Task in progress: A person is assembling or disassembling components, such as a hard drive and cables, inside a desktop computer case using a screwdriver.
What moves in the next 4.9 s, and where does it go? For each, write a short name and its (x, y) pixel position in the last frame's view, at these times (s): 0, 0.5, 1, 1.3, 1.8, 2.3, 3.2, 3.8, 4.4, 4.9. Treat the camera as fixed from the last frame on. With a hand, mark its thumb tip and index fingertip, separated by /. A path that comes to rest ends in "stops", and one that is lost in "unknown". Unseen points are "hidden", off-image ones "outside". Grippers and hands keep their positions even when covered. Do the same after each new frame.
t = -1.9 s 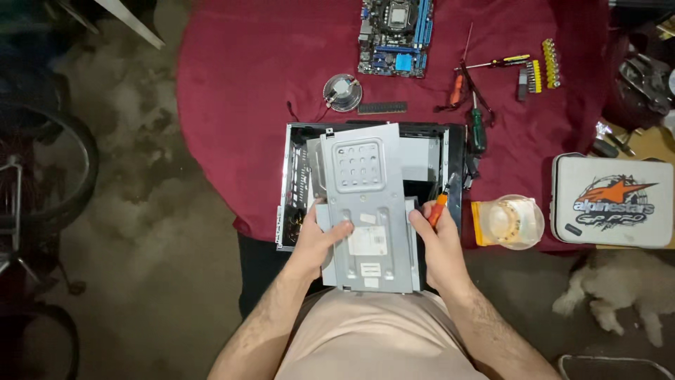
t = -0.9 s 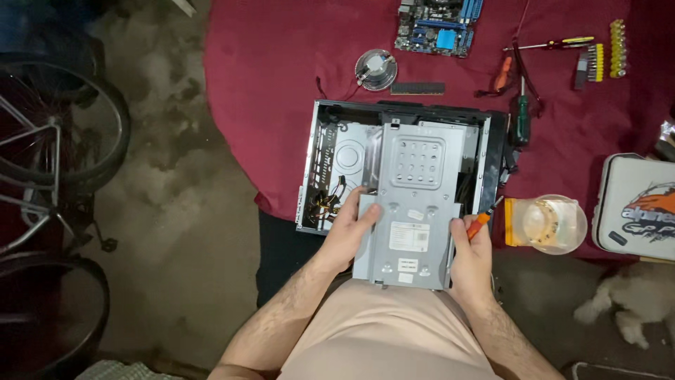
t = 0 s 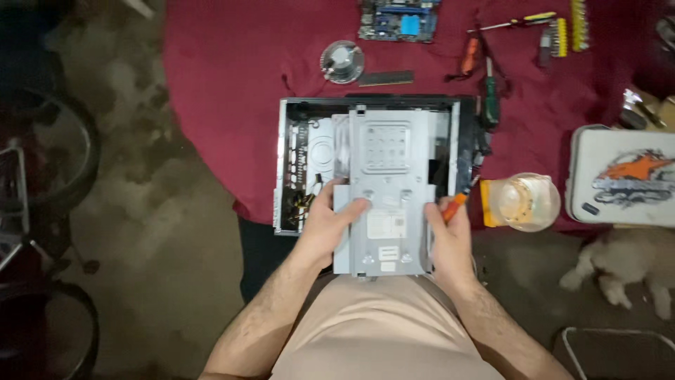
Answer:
silver metal drive cage: (384, 192) (393, 180) (406, 169) (406, 170) (392, 169) (338, 165) (270, 143) (279, 148) (329, 158) (307, 154)
orange-handled bit screwdriver: (456, 205) (457, 215) (457, 213) (455, 215) (481, 218) (468, 243) (390, 177) (400, 198) (410, 218) (408, 208)
bundle of white cables: hidden hidden hidden hidden (455, 232) (449, 238) (416, 179) (413, 189) (414, 184) (405, 191)
left hand: (367, 202)/(353, 180) (382, 183)/(360, 171) (401, 167)/(369, 158) (397, 167)/(368, 158) (382, 173)/(362, 156) (317, 177)/(306, 161) (249, 172)/(241, 151) (259, 173)/(254, 158) (311, 173)/(298, 155) (294, 173)/(280, 155)
right hand: (432, 207)/(443, 212) (420, 221)/(441, 214) (425, 219)/(449, 190) (429, 219)/(444, 194) (443, 237)/(468, 228) (440, 263)/(456, 254) (371, 198)/(382, 188) (358, 221)/(354, 209) (418, 223)/(418, 216) (424, 197)/(429, 195)

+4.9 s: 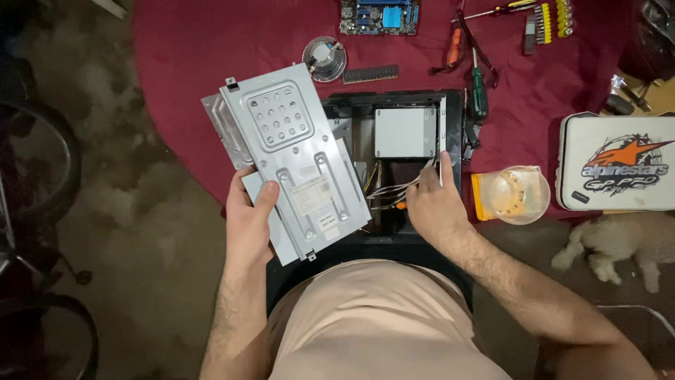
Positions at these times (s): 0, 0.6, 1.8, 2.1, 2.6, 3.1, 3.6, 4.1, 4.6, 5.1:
silver metal drive cage: (292, 161) (322, 169) (406, 170) (401, 169) (406, 169) stops
orange-handled bit screwdriver: (400, 206) (410, 225) (426, 223) (422, 223) (422, 220) (431, 220) (447, 222) (458, 221) (455, 222) (420, 229)
bundle of white cables: (395, 191) (401, 187) (297, 215) stops
left hand: (280, 182)/(265, 163) (301, 186)/(288, 167) (397, 175)/(371, 160) (394, 174)/(366, 159) (407, 166)/(374, 153) (392, 169)/(368, 157) (376, 173)/(355, 156) (345, 162)/(352, 140) (361, 178)/(340, 156) (377, 212)/(362, 176)
right hand: (415, 194)/(420, 191) (422, 219)/(422, 207) (414, 214)/(413, 189) (411, 213)/(410, 187) (411, 214)/(412, 186) (418, 209)/(413, 200) (437, 206)/(425, 203) (448, 205)/(433, 207) (441, 206)/(431, 206) (400, 225)/(397, 212)

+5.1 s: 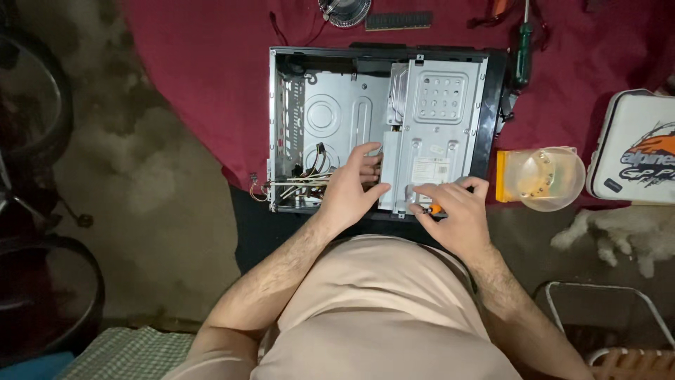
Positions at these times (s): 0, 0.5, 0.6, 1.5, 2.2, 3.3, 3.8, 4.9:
orange-handled bit screwdriver: (435, 208) (452, 217) (452, 226) (584, 192) (577, 179) (480, 203) (472, 212) (486, 121)
small metal screw: hidden hidden hidden hidden hidden (430, 178) (429, 193) (437, 104)
left hand: (389, 185)/(376, 144) (398, 179)/(387, 154) (409, 186)/(404, 165) (519, 197)/(516, 196) (521, 201)/(516, 200) (421, 177)/(395, 165) (424, 195)/(399, 178) (409, 76)/(395, 56)
right hand: (413, 202)/(412, 189) (436, 209)/(437, 217) (442, 221)/(443, 224) (568, 188)/(588, 183) (567, 175)/(579, 172) (468, 200)/(475, 197) (462, 211)/(469, 208) (470, 120)/(516, 105)

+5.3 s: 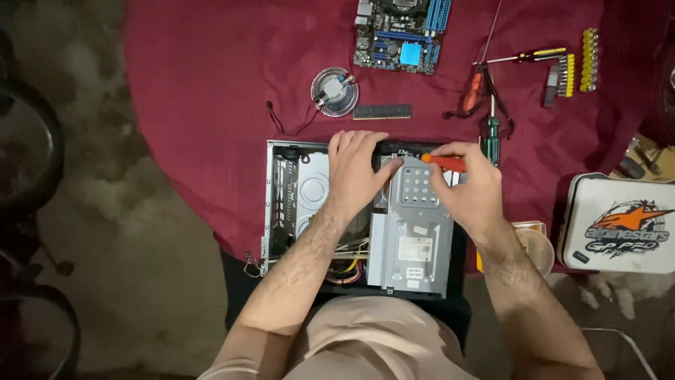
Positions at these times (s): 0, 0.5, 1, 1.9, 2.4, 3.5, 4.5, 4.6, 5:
right hand: (435, 163)/(441, 154) (426, 158)/(426, 149) (417, 157)/(414, 153) (421, 155)/(419, 154) (414, 153)/(423, 151) (415, 152)/(424, 149) (410, 150)/(422, 145) (406, 154)/(421, 143) (406, 159)/(414, 145)

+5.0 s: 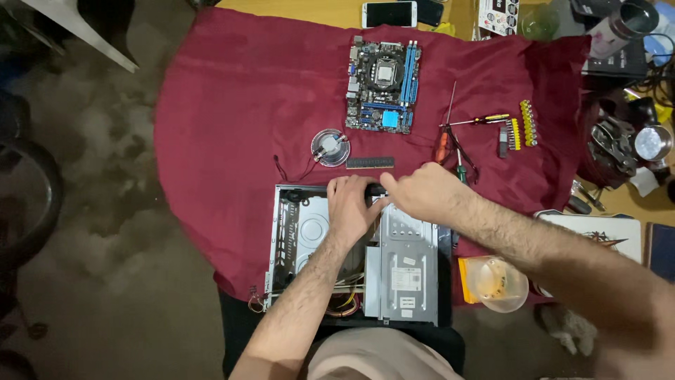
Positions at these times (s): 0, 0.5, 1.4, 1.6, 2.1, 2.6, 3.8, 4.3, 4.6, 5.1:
orange-handled bit screwdriver: hidden hidden hidden hidden hidden hidden (534, 304) (544, 316) (521, 306) (532, 305)
left hand: (386, 204)/(374, 185) (388, 202)/(374, 183) (388, 203)/(375, 183) (388, 203)/(375, 183) (387, 204)/(376, 184) (387, 204)/(375, 183) (391, 206)/(382, 188) (465, 301)/(472, 270) (483, 310)/(493, 260) (479, 306)/(480, 263)
right hand: (391, 199)/(397, 187) (395, 187)/(395, 183) (397, 189)/(399, 193) (390, 193)/(394, 193) (402, 187)/(399, 187) (400, 183)/(399, 186) (523, 308)/(531, 296) (535, 316)/(537, 309) (514, 308)/(514, 302) (521, 301)/(524, 295)

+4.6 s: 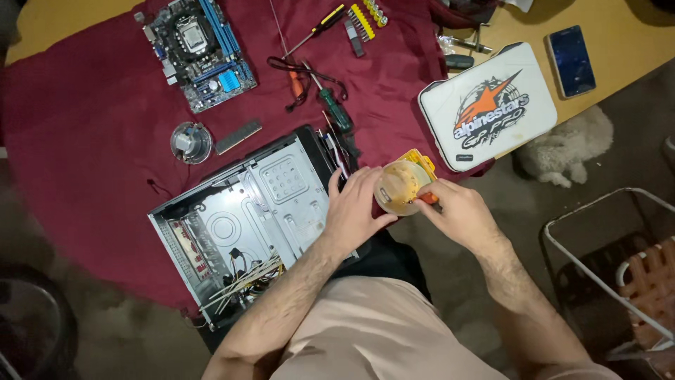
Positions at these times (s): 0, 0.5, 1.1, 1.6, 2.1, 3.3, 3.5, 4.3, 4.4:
orange-handled bit screwdriver: (426, 197) (432, 192) (375, 207) (364, 228) (452, 197) (350, 232) (360, 241) (337, 240) (337, 241)
round clear plastic container: (402, 188) (401, 190) (401, 190) (401, 190) (401, 190) (311, 257) (312, 257) (316, 253) (316, 254)
small metal screw: hidden hidden (338, 223) (321, 240) hidden hidden hidden hidden hidden
left hand: (397, 219)/(381, 169) (385, 220)/(367, 180) (330, 228)/(314, 215) (324, 245)/(290, 231) (344, 237)/(330, 229) (328, 289)/(278, 238) (326, 290)/(278, 237) (327, 279)/(283, 230) (328, 279)/(283, 229)
right hand: (421, 203)/(420, 197) (422, 194)/(423, 187) (378, 201)/(375, 200) (364, 224)/(362, 220) (455, 171)/(447, 188) (340, 247)/(335, 231) (350, 225)/(344, 233) (329, 244)/(330, 238) (330, 243)/(330, 238)

